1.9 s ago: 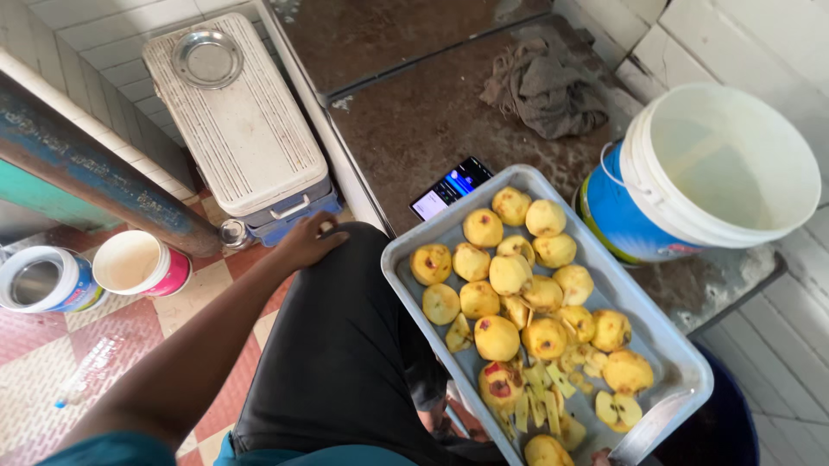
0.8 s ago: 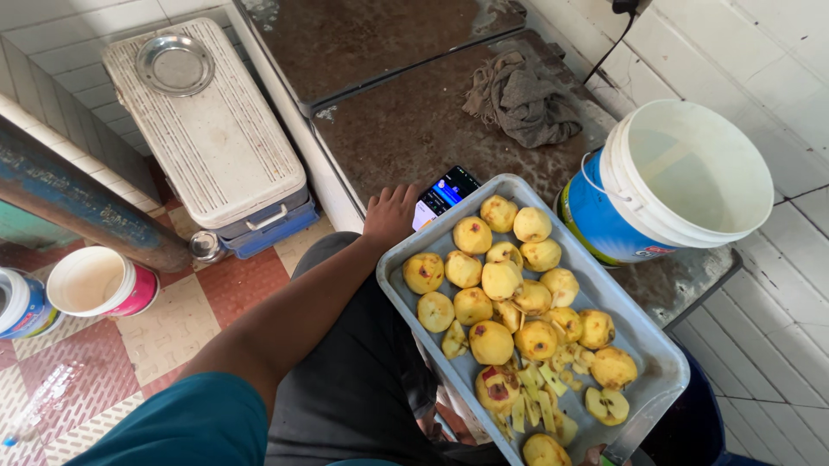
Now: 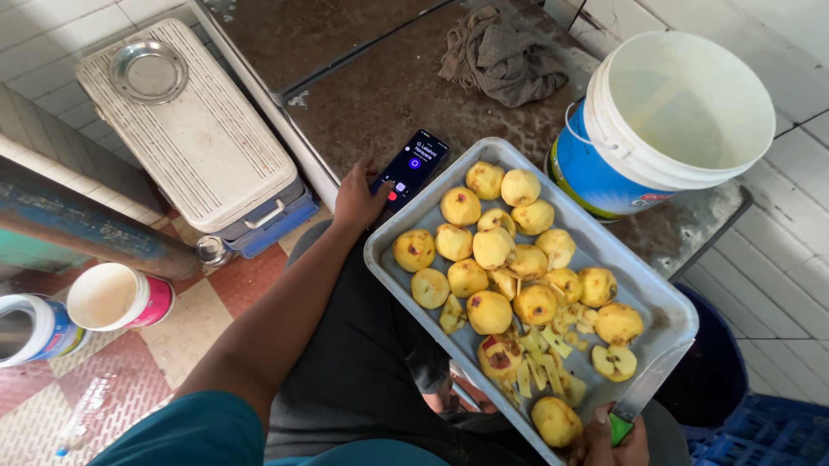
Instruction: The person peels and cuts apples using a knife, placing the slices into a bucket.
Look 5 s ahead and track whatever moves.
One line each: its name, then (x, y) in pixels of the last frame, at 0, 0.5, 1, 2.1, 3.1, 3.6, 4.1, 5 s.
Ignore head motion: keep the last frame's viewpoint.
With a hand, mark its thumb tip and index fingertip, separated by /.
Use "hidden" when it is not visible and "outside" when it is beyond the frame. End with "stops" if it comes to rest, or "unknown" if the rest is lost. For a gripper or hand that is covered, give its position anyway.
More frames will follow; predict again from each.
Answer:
green-handled knife: (644, 392) (652, 397) (649, 395) (645, 398) (644, 398) (647, 394) (654, 394) (678, 416)
left hand: (393, 185)/(373, 157) (385, 185)/(380, 168) (384, 182)/(382, 168) (395, 167)/(387, 161) (384, 196)/(387, 162) (431, 186)/(397, 148) (428, 180)/(411, 144) (581, 373)/(613, 351)
right hand: (597, 408)/(601, 412) (603, 412)/(608, 411) (603, 409)/(603, 409) (600, 409)/(600, 412) (598, 412)/(600, 412) (601, 411)/(602, 411) (605, 409)/(604, 412) (656, 429)/(630, 421)

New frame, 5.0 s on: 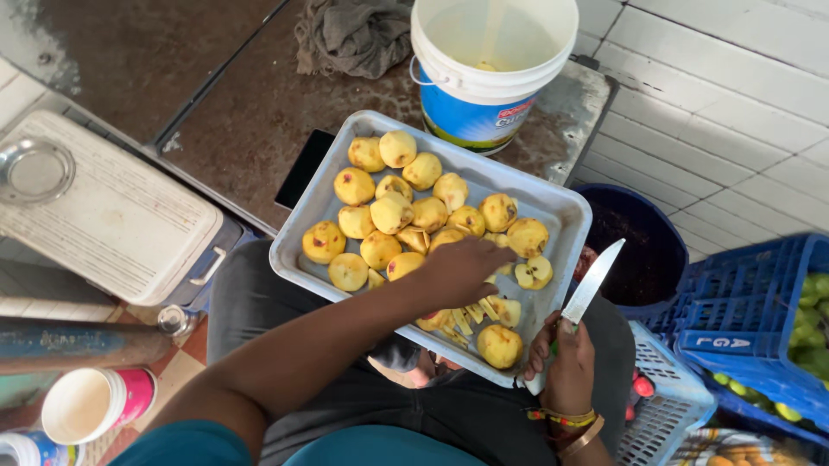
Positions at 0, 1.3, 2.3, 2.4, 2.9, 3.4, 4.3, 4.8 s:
green-handled knife: (582, 298) (473, 301) (451, 286) (450, 285) (434, 295) (433, 294) (524, 338) (496, 303)
peeled apple half: (532, 272) (436, 263) (440, 279) (440, 278) (430, 270) stops
left hand: (493, 294)/(513, 263) (418, 238)/(440, 234) (421, 234)/(459, 252) (421, 232)/(459, 252) (378, 243)/(443, 240) (383, 238)/(438, 247) (381, 229)/(441, 240) (418, 239)/(445, 250)
right hand: (566, 317)/(547, 319) (477, 350)/(474, 334) (445, 333)/(442, 316) (448, 331)/(443, 319) (450, 330)/(454, 305) (455, 326)/(457, 299) (477, 342)/(480, 327) (481, 347)/(475, 346)

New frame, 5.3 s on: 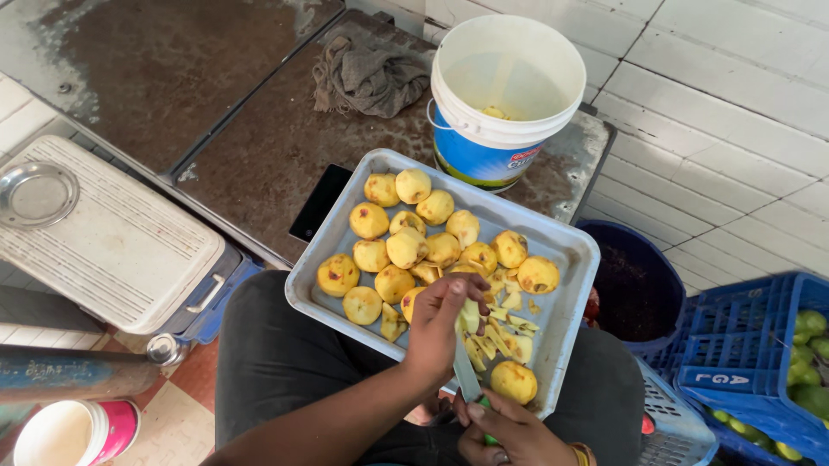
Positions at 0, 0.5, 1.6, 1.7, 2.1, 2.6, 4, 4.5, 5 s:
green-handled knife: (468, 375) (537, 374) (518, 388) (491, 357) (501, 348) (486, 356) (529, 331) (491, 348) (519, 350)
peeled apple half: (468, 315) hidden (499, 109) stops
peeled apple with red patch: hidden (443, 329) (470, 332) (471, 333) (470, 339) (476, 340) (474, 358) (477, 336) (472, 345)
right hand: (470, 404)/(458, 415) (535, 391)/(512, 399) (519, 397)/(522, 385) (509, 386)/(516, 374) (520, 362)/(527, 354) (510, 383)/(519, 374) (540, 356)/(543, 344) (517, 379)/(525, 366) (533, 372)/(540, 365)

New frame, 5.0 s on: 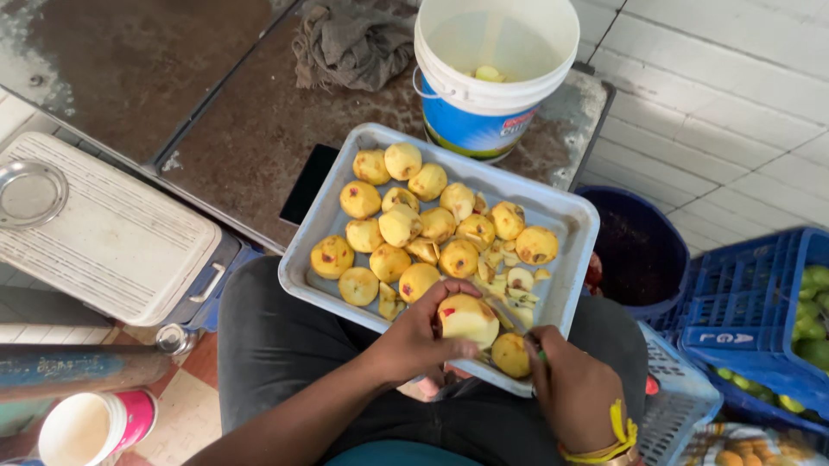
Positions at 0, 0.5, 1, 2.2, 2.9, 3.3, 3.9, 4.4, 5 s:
green-handled knife: (514, 324) (511, 315) (483, 321) (532, 310) (516, 320) (469, 320) (462, 311) (526, 323) (545, 318)
peeled apple with red patch: (466, 322) (463, 315) (451, 307) (452, 303) (439, 292) (446, 295) (452, 299) (448, 299) (451, 310)
left hand: (477, 351)/(478, 298) (480, 342)/(467, 294) (468, 327)/(457, 278) (430, 270)/(459, 277) (420, 267)/(457, 287) (428, 278)/(458, 277) (446, 312)/(453, 272) (433, 318)/(456, 272) (416, 316)/(461, 286)
right hand: (529, 345)/(536, 337) (521, 340)/(522, 326) (506, 346)/(513, 336) (522, 345)/(521, 342) (507, 354)/(510, 351) (479, 346)/(484, 333) (486, 339)/(494, 324) (526, 330)/(534, 321) (534, 322)/(538, 312)

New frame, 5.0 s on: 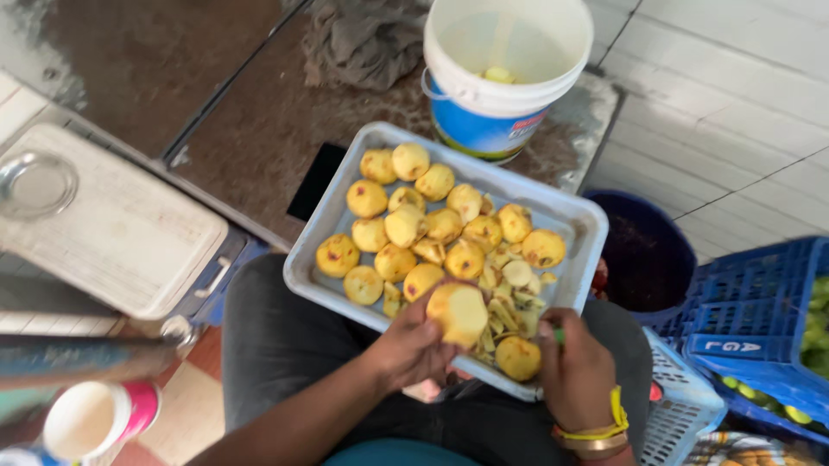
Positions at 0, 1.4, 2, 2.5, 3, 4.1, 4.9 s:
green-handled knife: (551, 326) (463, 318) (474, 309) (505, 309) (463, 314) (455, 305) (441, 312)
peeled apple with red patch: (457, 315) (454, 292) (468, 291) (451, 277) (431, 266) (438, 287) (431, 284)
left hand: (423, 319)/(467, 291) (434, 258)/(447, 261) (476, 309)/(473, 267) (430, 254)/(465, 259) (399, 245)/(440, 241) (412, 260)/(453, 269) (392, 266)/(435, 261)
right hand: (539, 329)/(544, 319) (463, 342)/(471, 334) (475, 349)/(473, 344) (499, 349)/(492, 353) (463, 362)/(455, 356) (450, 350)/(444, 344) (450, 340)/(455, 322)

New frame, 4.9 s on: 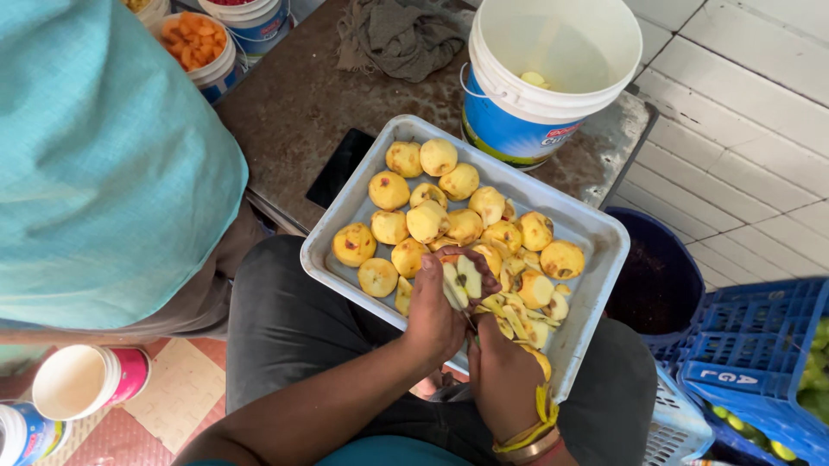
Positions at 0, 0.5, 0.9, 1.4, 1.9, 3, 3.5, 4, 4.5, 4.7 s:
green-handled knife: (464, 311) (457, 303) (464, 313) (458, 309) (456, 304) (484, 308) (488, 299) (525, 300) (500, 338) (487, 362)
peeled apple with red patch: (461, 281) (458, 281) (461, 282) (459, 285) (460, 281) (476, 289) (475, 290) (459, 282) (467, 289) (464, 291)
left hand: (424, 259)/(467, 259) (420, 249)/(455, 259) (434, 247)/(464, 256) (431, 248)/(465, 261) (431, 244)/(463, 258) (470, 261)/(485, 264) (479, 278)/(488, 266) (451, 251)/(472, 251) (477, 278)/(482, 287) (487, 283)/(486, 290)
right hand: (470, 340)/(477, 322) (462, 331)/(475, 306) (463, 336)/(470, 321) (457, 334)/(465, 321) (451, 333)/(471, 305) (488, 336)/(499, 327) (491, 338)/(497, 325) (513, 340)/(514, 338) (508, 371)/(494, 384) (495, 387)/(483, 400)

